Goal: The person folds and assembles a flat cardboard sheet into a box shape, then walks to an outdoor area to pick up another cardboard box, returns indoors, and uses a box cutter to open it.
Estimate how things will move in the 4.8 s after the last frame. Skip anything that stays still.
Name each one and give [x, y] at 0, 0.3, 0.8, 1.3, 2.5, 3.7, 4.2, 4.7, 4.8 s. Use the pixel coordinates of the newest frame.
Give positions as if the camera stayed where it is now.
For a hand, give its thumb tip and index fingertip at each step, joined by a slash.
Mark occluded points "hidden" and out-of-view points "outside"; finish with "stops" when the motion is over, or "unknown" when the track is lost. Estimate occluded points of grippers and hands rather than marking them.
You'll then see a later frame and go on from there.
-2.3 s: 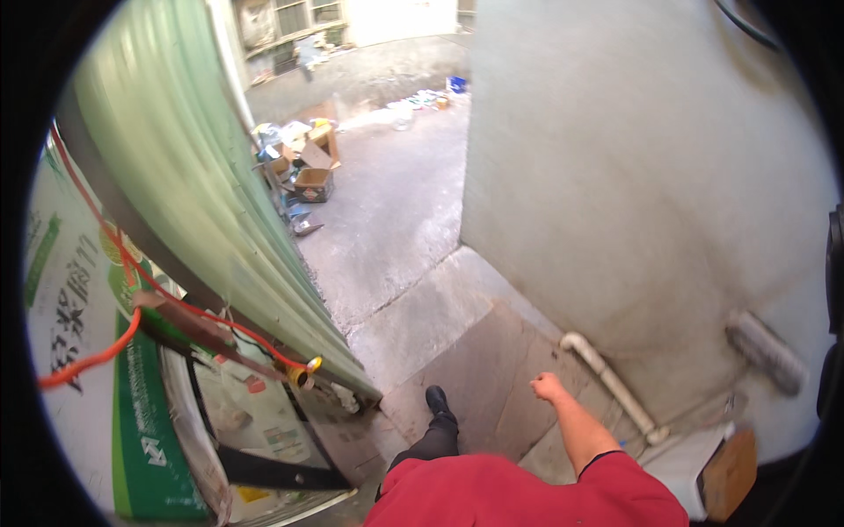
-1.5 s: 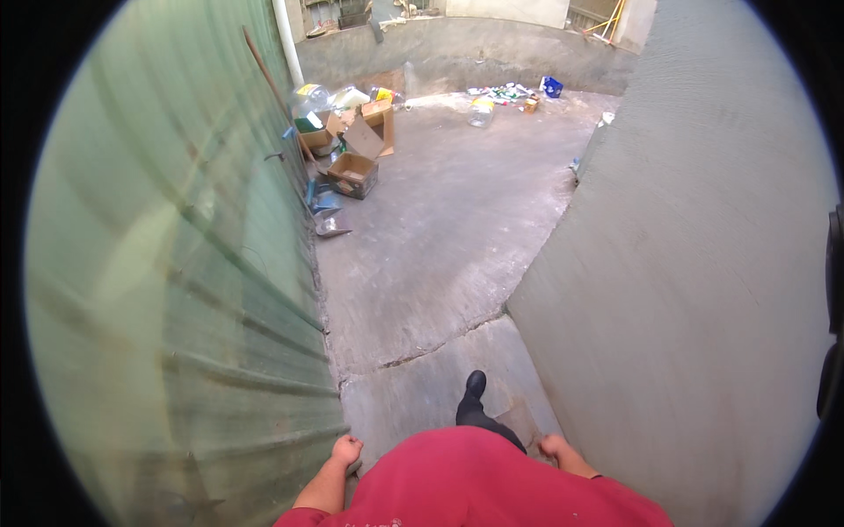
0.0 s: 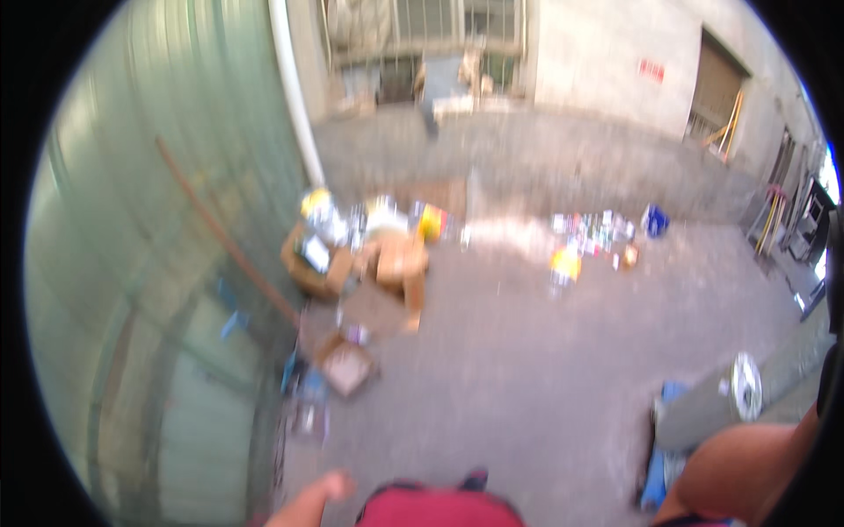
clear oil jug with orange-yellow label: [564, 269] [564, 269] [564, 269] [564, 269] [564, 269] [536, 240] [487, 202] [449, 226] [443, 231]
left hand: [354, 485]/[352, 479] [356, 420]/[352, 422] [424, 312]/[418, 312] [441, 301]/[435, 303] [548, 256]/[545, 262] [562, 290]/[565, 301] [490, 269]/[488, 278] [449, 261]/[447, 273] [433, 253]/[429, 264]
right hand: outside [670, 168]/[661, 160] [574, 101]/[573, 99] [602, 109]/[602, 108] [589, 241]/[589, 245] [538, 224]/[541, 225] [499, 195]/[501, 197] [453, 198]/[456, 198] [451, 203]/[454, 204]

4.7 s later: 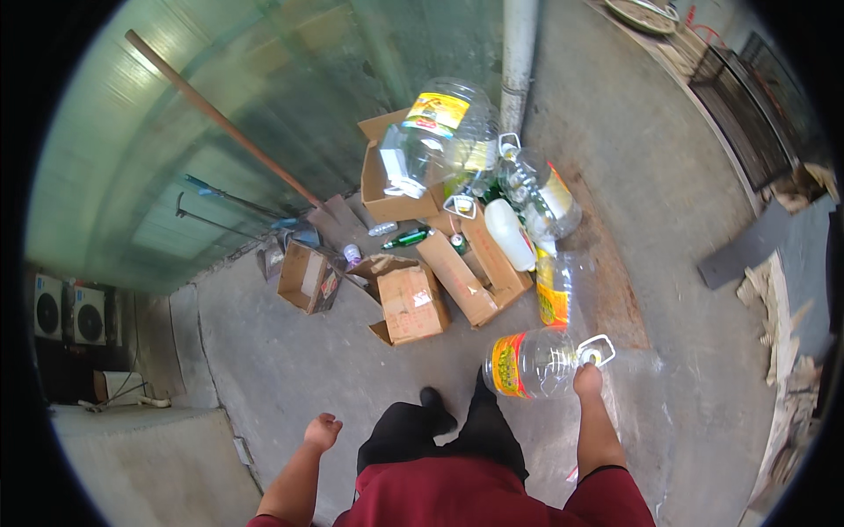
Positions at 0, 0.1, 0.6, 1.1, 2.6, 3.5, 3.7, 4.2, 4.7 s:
clear oil jug with orange-yellow label: [534, 364] [528, 354] [529, 349] [523, 333] stops
open brown cardboard box: [397, 178] [397, 178] [397, 178] [390, 172] [397, 192] [274, 307] [274, 372] [300, 463] [283, 461]
torn cardboard box with red print: [409, 302] [409, 302] [409, 302] [409, 302] [409, 302] [409, 302] [406, 308] [394, 324] [398, 169]
left hand: [340, 424]/[332, 419] [343, 402]/[336, 395] [358, 244]/[355, 234] [380, 209]/[378, 208] [402, 189]/[386, 181] [225, 326]/[222, 343] [239, 399]/[239, 415] [286, 490]/[288, 498] [275, 477]/[284, 490]
right hand: [579, 368]/[582, 372] [571, 364]/[573, 367] [545, 359]/[549, 360] [543, 345]/[554, 325] [516, 312]/[525, 301] [449, 302]/[450, 293] [414, 295]/[410, 290] [394, 307]/[402, 298] [414, 132]/[429, 118]

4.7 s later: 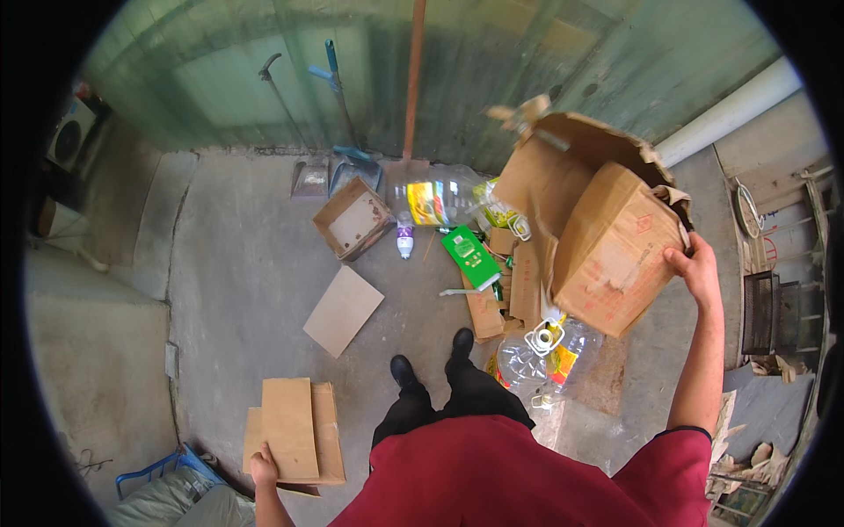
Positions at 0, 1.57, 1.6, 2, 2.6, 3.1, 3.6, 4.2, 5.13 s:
open brown cardboard box: [293, 432] [243, 473] [241, 472] [205, 447] [131, 327] [109, 290] [109, 293] [104, 267] [135, 275]
left hand: [263, 443]/[265, 458] [256, 500]/[247, 499] [253, 499]/[244, 497] [228, 485]/[222, 489] [151, 392]/[147, 393] [112, 339]/[109, 338] [103, 322]/[100, 321] [95, 304]/[95, 304] [124, 299]/[124, 299]
right hand: [667, 248]/[673, 244] [450, 356]/[443, 350] [448, 357]/[441, 350] [423, 334]/[414, 331] [371, 311]/[376, 307] [139, 253]/[141, 244] [130, 256]/[134, 247] [162, 234]/[167, 226] [277, 382]/[288, 381]

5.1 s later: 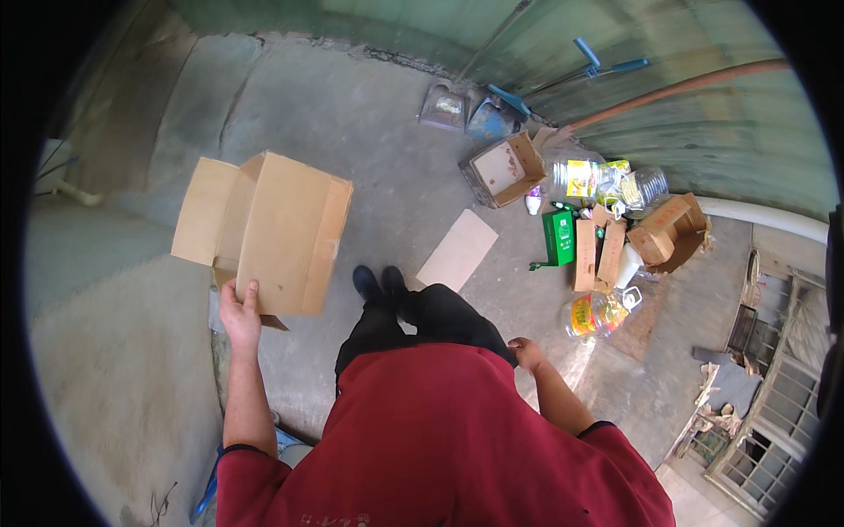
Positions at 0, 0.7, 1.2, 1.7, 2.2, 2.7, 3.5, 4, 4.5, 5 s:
open brown cardboard box: [270, 235] [280, 217] [226, 116] [165, 97] [106, 102] hidden hidden hidden hidden hidden
left hand: [250, 282]/[243, 281] [248, 269]/[240, 264] [253, 277]/[235, 276] [170, 189]/[160, 186] [140, 61]/[152, 86] unknown
right hand: [507, 349]/[509, 345] [506, 324]/[507, 319] [408, 91]/[397, 83] [263, 30]/[258, 23] [147, 41]/[150, 35] [103, 62]/[104, 69] unknown

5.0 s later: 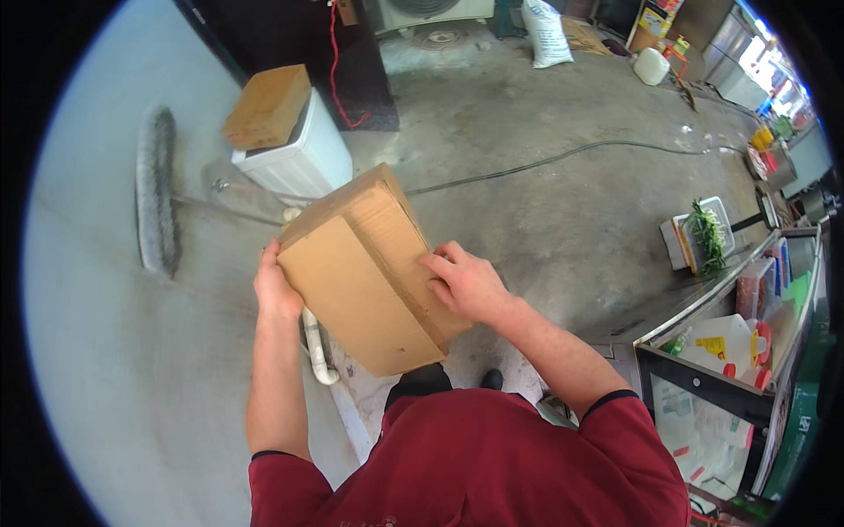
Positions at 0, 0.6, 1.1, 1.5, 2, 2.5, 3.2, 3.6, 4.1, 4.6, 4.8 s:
open brown cardboard box: [369, 274] [479, 126] [587, 82] [609, 69] [657, 64] [697, 66] [721, 71] [739, 85] [756, 102] [769, 124] [777, 136]
left hand: [274, 239]/[288, 234] [412, 72]/[421, 76] [546, 23]/[543, 30] [583, 27]/[583, 34] [646, 37]/[646, 44] [686, 38]/[685, 43] [710, 52]/[712, 58] [731, 64]/[732, 68] [754, 83]/[753, 87] [769, 112]/[769, 116] [777, 125]/[776, 128]
right hand: [438, 285]/[425, 261] [531, 165]/[532, 152] [628, 119]/[625, 114] [636, 102]/[637, 103] [681, 95]/[682, 94] [710, 88]/[713, 89] [736, 94]/[737, 93] [750, 104]/[751, 102] [763, 118]/[763, 119] [772, 137]/[774, 139] [780, 148]/[781, 148]

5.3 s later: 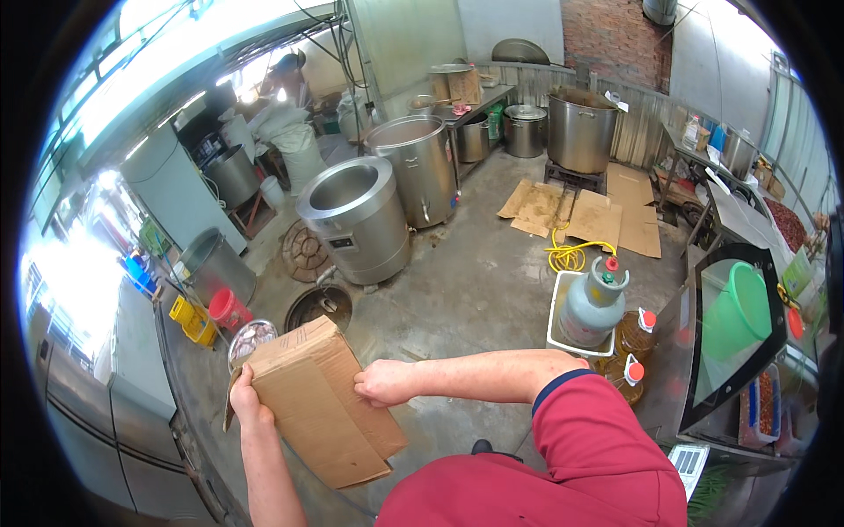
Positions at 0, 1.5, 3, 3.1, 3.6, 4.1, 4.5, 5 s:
open brown cardboard box: [320, 402] [430, 178] [464, 130] [464, 133] [472, 132] [484, 162] [481, 148] [480, 164]
left hand: [243, 364]/[251, 361] [409, 148]/[414, 151] [425, 120]/[427, 121] [426, 119]/[427, 121] [449, 116]/[442, 116] [472, 175]/[469, 162] [472, 156]/[462, 150] [475, 162]/[465, 158]
right hand: [373, 401]/[372, 391] [449, 199]/[452, 201] [504, 128]/[500, 129] [511, 128]/[507, 129] [493, 110]/[492, 113] [500, 133]/[500, 135] [486, 129]/[493, 132] [489, 158]/[493, 159]

